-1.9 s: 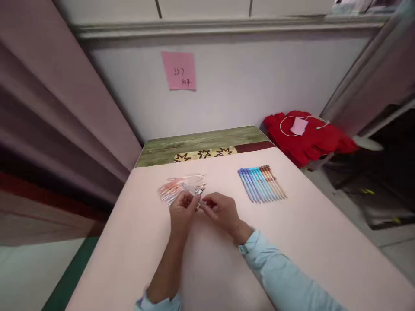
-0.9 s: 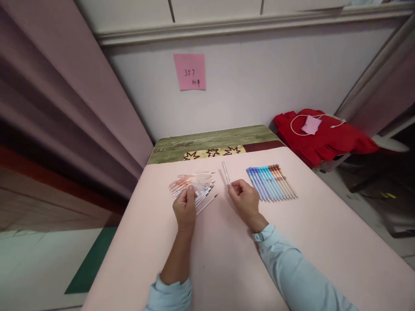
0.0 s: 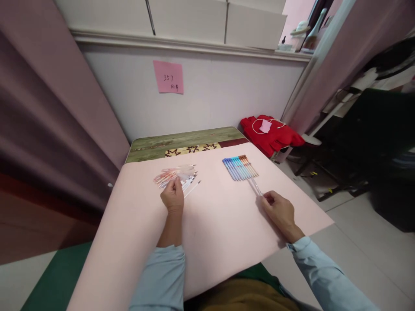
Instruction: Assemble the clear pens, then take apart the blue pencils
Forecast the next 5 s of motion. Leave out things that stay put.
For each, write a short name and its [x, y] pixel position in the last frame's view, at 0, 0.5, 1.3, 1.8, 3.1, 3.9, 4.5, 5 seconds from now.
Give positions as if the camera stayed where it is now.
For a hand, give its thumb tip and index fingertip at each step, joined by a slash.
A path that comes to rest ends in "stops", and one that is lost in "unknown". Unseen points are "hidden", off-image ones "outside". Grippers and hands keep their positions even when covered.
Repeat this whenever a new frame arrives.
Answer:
clear pen: [255, 187] [223, 174] [225, 171] stops
clear pen: hidden hidden hidden hidden hidden [192, 175] [202, 167] [204, 163]
left hand: [178, 179]/[181, 186] [176, 180]/[180, 186] [161, 181]/[171, 184] [157, 180]/[157, 180] [178, 183]/[181, 173] [186, 179]/[188, 176] [191, 181]/[188, 178] [193, 187]/[194, 190]
right hand: [264, 198]/[264, 199] [227, 180]/[230, 181] [206, 171]/[208, 175] [202, 172]/[204, 175] [193, 190]/[193, 189] [193, 178]/[191, 179] [201, 167]/[202, 168] [207, 162]/[206, 166]

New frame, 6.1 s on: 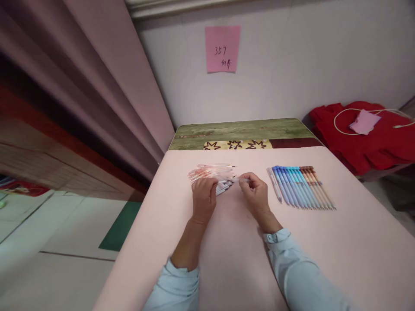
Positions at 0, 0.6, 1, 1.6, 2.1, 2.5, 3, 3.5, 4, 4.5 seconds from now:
clear pen: [235, 180] [223, 183] [222, 180] [246, 165] [245, 163] [244, 164] [245, 164] [233, 172] [221, 181] [215, 185]
white pen refill: hidden hidden hidden hidden hidden hidden [213, 188] [206, 181] [201, 180] [198, 183]
left hand: [216, 184]/[218, 184] [215, 185]/[220, 174] [203, 183]/[195, 168] [202, 185]/[203, 186] [207, 201]/[205, 202] [197, 190]/[197, 191] [198, 195]/[200, 192] [196, 184]/[193, 181] [193, 183]/[190, 180] [192, 182]/[190, 178]
right hand: [241, 181]/[240, 182] [228, 188]/[227, 185] [230, 185]/[229, 182] [248, 174]/[247, 170] [245, 173]/[243, 171] [243, 174]/[242, 172] [244, 174]/[243, 173] [237, 180]/[235, 178] [231, 188]/[228, 185] [229, 189]/[226, 186]

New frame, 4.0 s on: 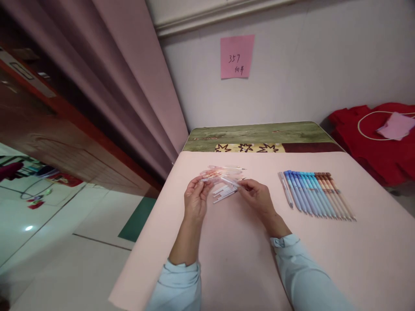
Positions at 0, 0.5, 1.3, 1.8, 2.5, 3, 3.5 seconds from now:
clear pen: [230, 181] [224, 185] [221, 181] stops
left hand: [204, 181]/[201, 179] [203, 181]/[201, 177] [224, 183]/[223, 181] stops
right hand: [240, 188]/[237, 185] [238, 190]/[235, 186] [234, 189]/[235, 190] [232, 191]/[235, 191] [231, 193]/[234, 188] [231, 192]/[237, 192] [232, 191]/[235, 194]

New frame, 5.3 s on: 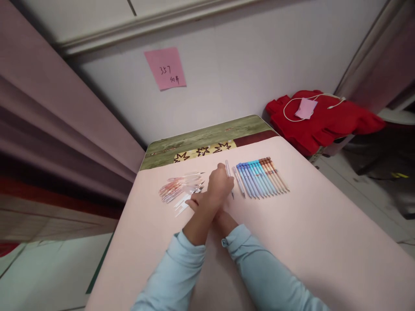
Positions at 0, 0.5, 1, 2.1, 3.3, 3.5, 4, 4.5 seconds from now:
clear pen: [229, 176] [236, 180] [237, 186] stops
left hand: [229, 180]/[227, 169] [238, 183]/[235, 177] [197, 180]/[196, 175] [154, 200]/[156, 203] [173, 203]/[172, 199] [173, 200]/[174, 199] [181, 200]/[186, 190] [185, 199]/[188, 190]

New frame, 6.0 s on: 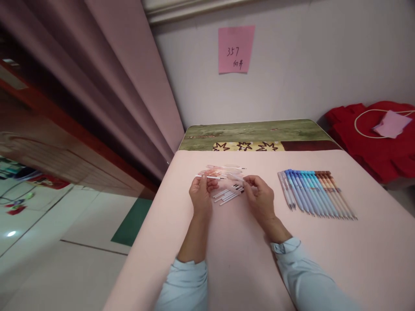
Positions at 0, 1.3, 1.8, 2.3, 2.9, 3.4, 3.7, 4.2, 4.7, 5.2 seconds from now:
clear pen: [236, 178] [225, 183] [247, 176] [255, 170] [252, 174] [251, 170] [250, 171] [253, 169] [252, 169] [249, 171]
left hand: [206, 174]/[208, 179] [223, 179]/[224, 181] [202, 177]/[202, 176] [205, 185]/[207, 186] [220, 195]/[219, 195] [219, 195]/[219, 195] [220, 196]/[220, 197] [218, 189]/[218, 192] [218, 191]/[220, 193] [215, 186]/[216, 187]
right hand: [246, 183]/[244, 180] [236, 189]/[235, 186] [243, 184]/[245, 182] [250, 180]/[253, 176] [249, 180]/[250, 176] [249, 178]/[246, 170] [250, 177]/[247, 170] [250, 178]/[250, 175] [250, 178]/[250, 174] [249, 178]/[246, 173]

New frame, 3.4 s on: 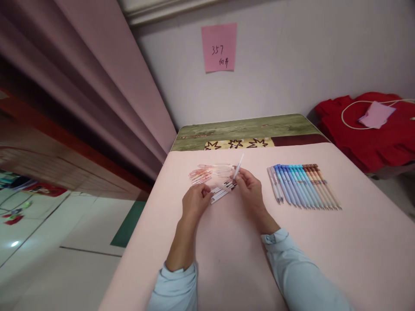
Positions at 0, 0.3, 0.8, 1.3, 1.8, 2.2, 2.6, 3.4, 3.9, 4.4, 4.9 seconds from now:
clear pen: [238, 168] [237, 169] [240, 167] [240, 167] [237, 169] [239, 168] [239, 168] [239, 168] [238, 167] [214, 189] [220, 183]
white pen refill: hidden hidden [219, 180] [219, 184] [212, 176] [208, 182] [208, 182] [212, 186] hidden hidden hidden
left hand: [210, 194]/[210, 194] [211, 195]/[210, 196] [209, 189]/[208, 191] [208, 191]/[210, 192] [205, 185]/[206, 186] [199, 180]/[198, 182] [199, 181]/[197, 184] [199, 187]/[202, 185] [208, 190]/[208, 191] [206, 180]/[205, 174] [208, 180]/[207, 174]
right hand: [236, 176]/[234, 168] [237, 175]/[235, 168] [237, 176]/[238, 173] [237, 176]/[238, 172] [236, 176]/[234, 171] [237, 175]/[234, 170] [238, 175]/[235, 171] [237, 175]/[236, 171] [237, 175]/[235, 171] [220, 197]/[216, 191] [226, 185]/[230, 174]

